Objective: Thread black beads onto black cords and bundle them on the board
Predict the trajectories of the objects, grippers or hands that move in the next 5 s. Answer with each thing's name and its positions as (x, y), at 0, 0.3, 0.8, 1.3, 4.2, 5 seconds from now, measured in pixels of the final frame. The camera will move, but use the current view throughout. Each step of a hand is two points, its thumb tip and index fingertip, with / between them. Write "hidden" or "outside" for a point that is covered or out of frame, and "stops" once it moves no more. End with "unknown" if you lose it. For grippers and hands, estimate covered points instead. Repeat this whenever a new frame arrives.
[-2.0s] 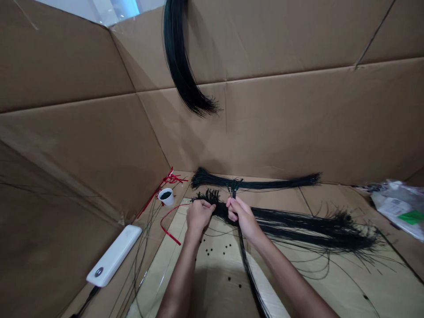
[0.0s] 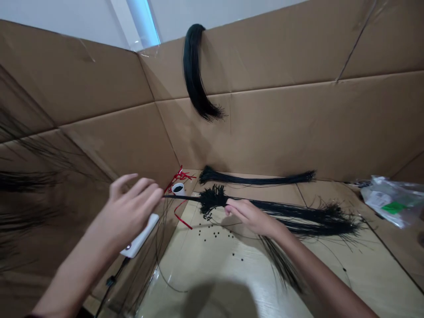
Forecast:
thick bunch of beaded black cords: (215, 202) (182, 209) (180, 212) (174, 196) outside hidden
left hand: (155, 201)/(160, 205) (96, 217)/(94, 225) (111, 228)/(109, 232) (99, 212)/(95, 219) (215, 312)/(221, 300) unknown
right hand: (227, 208)/(228, 218) (241, 212)/(246, 221) (265, 202)/(268, 207) (281, 191)/(280, 187) (308, 260)/(302, 259) (225, 186)/(228, 185)

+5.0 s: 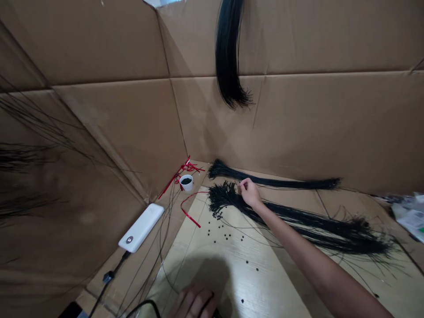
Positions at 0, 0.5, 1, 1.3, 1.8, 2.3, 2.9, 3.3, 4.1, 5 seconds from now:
right hand: (237, 183)/(239, 182) (233, 192)/(235, 195) (236, 183)/(237, 189) (236, 184)/(236, 188) (240, 179)/(241, 186) (238, 183)/(244, 187) (235, 195)/(238, 194) (238, 192)/(241, 193) (238, 188)/(240, 191) (241, 181)/(243, 188)

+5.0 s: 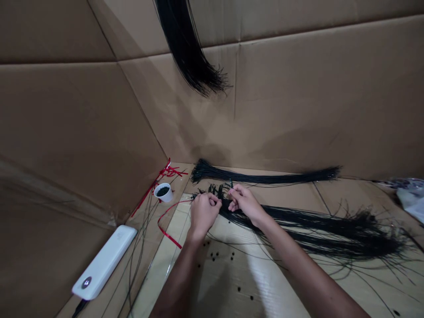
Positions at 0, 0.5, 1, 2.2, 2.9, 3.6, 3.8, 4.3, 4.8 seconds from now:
thin bunch of beaded black cords: (231, 187) (225, 187) (232, 185) (233, 184) (235, 187) (231, 211) (231, 218) (253, 233) (258, 212)
left hand: (219, 201)/(219, 203) (217, 189)/(221, 193) (219, 197)/(219, 198) (224, 197)/(224, 200) (224, 195)/(236, 182) (232, 222)/(241, 206) (238, 231)/(235, 226) (217, 230)/(216, 234) (178, 220)/(179, 218)
right hand: (227, 188)/(231, 194) (224, 189)/(228, 195) (227, 187)/(234, 193) (229, 185)/(235, 192) (224, 192)/(229, 198) (232, 217)/(229, 204) (235, 229)/(230, 217) (269, 253)/(278, 256) (343, 211)/(371, 211)

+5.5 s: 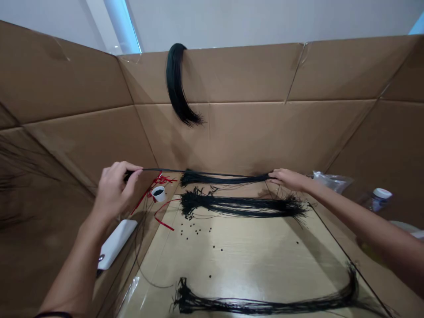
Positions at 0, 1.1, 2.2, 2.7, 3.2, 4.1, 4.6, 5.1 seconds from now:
thin bunch of beaded black cords: (205, 173) (235, 112) (236, 110) (253, 240) (271, 296) hidden hidden hidden
left hand: (141, 174)/(142, 174) (187, 103)/(184, 109) (178, 55)/(173, 56) (182, 239)/(184, 241) (196, 294)/(200, 300) (189, 211)/(191, 214) (197, 197)/(197, 207) (201, 194)/(201, 199)
right hand: (267, 180)/(273, 184) (265, 138)/(274, 150) (277, 154)/(288, 163) unknown

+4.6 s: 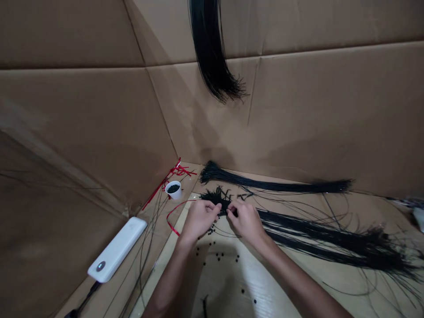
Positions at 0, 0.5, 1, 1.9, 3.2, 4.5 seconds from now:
left hand: (222, 204)/(220, 216) (229, 201)/(226, 205) (229, 197)/(225, 198) (232, 197)/(227, 198) (234, 197)/(229, 199) (235, 197)/(231, 198)
right hand: (230, 211)/(228, 214) (234, 203)/(234, 206) (233, 204)/(233, 204) (237, 201)/(239, 201) (237, 201)/(239, 200) (235, 201)/(236, 202)

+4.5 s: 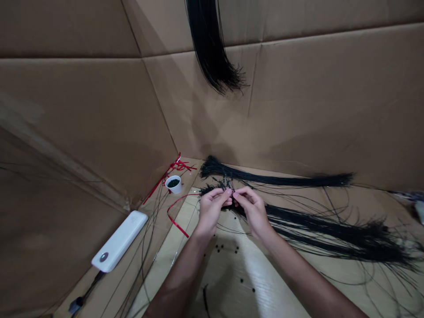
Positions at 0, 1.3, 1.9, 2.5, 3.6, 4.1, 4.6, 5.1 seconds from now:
thin bunch of beaded black cords: (233, 191) (229, 195) (240, 194) (257, 205) hidden outside outside hidden
left hand: (234, 191)/(230, 192) (228, 194)/(223, 195) (217, 192)/(210, 206) (163, 226)/(154, 242) unknown
right hand: (233, 194)/(235, 195) (231, 196)/(233, 200) (261, 203)/(262, 209) (342, 201)/(351, 205) unknown

